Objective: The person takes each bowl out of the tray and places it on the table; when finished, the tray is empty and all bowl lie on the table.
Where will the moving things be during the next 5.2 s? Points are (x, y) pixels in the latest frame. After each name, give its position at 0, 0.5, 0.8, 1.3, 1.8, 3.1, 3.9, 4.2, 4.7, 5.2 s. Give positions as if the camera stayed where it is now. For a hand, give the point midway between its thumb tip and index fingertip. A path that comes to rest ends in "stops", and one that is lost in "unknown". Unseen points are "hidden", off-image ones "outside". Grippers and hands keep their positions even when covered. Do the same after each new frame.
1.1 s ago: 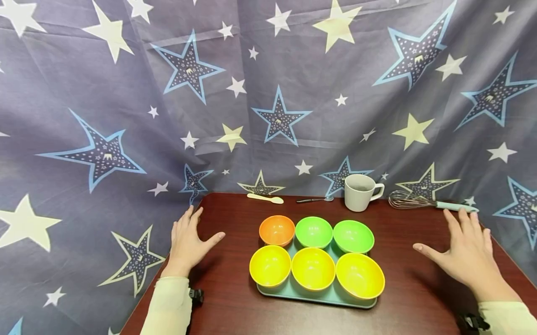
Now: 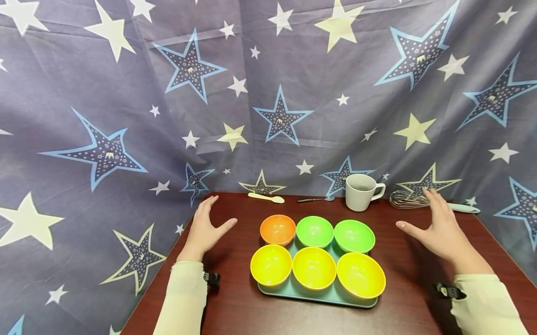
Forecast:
left hand: (222, 208) (232, 207) (237, 210) (245, 217) (254, 220) (260, 227) stops
right hand: (404, 205) (394, 207) (388, 211) (377, 216) (369, 220) (359, 225) (359, 232) stops

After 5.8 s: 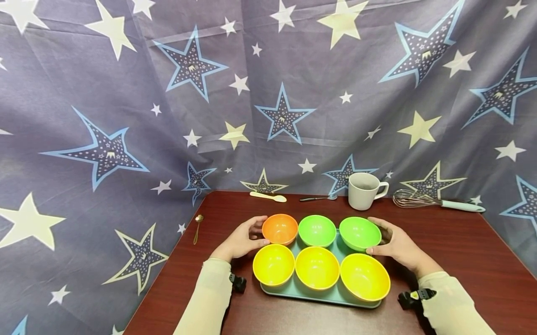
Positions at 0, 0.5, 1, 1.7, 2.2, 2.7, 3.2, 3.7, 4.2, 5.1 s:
green bowl: (361, 235) (373, 229) (389, 232) (387, 237) (386, 237) (386, 236) (386, 236) (382, 238) stops
right hand: (361, 232) (373, 227) (389, 230) (388, 235) (387, 235) (386, 235) (387, 235) (396, 226) (392, 208) (366, 201)

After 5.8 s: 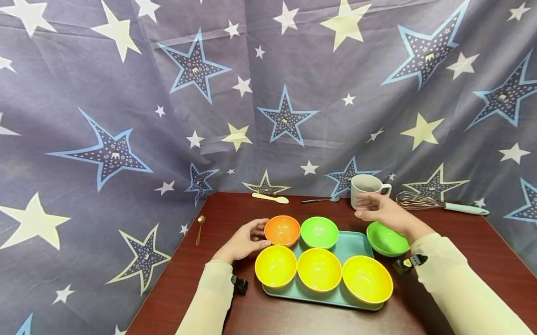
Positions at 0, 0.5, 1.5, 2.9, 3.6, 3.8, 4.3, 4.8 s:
green bowl: (320, 234) (320, 234) (320, 234) (319, 233) (321, 231) (323, 228) (336, 215) (352, 213)
right hand: (349, 204) (335, 209) (325, 216) (317, 230) (317, 230) (319, 226) (330, 214) (346, 211)

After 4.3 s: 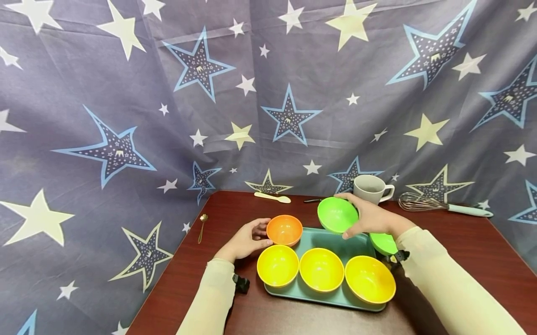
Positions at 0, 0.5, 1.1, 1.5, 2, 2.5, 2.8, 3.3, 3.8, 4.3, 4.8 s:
green bowl: (338, 215) (355, 213) (375, 213) (403, 206) (420, 204) (435, 218) (441, 231) (443, 237) (443, 243) (440, 247) (439, 248)
right hand: (332, 214) (349, 211) (369, 211) (397, 205) (416, 203) (428, 215) (434, 227) (436, 234) (436, 239) (434, 244) (435, 244)

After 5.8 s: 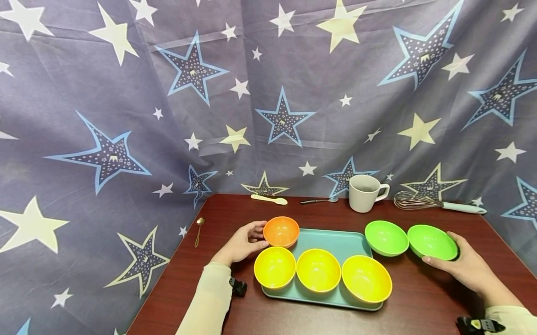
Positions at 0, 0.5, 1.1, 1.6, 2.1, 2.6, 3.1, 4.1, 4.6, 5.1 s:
left hand: (262, 231) (262, 231) (262, 231) (261, 230) (252, 235) (248, 248) (253, 258) (259, 263) stops
right hand: (433, 241) (433, 241) (433, 242) (438, 239) (440, 225) (420, 210) (395, 202) (359, 200) (339, 199) (322, 200)

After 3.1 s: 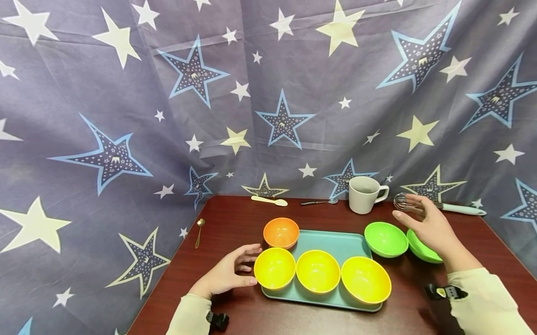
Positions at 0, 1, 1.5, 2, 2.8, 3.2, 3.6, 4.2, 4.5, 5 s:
right hand: (394, 203) (358, 201) (339, 201) (321, 202) (298, 218) (289, 222) (284, 227) (280, 229) stops

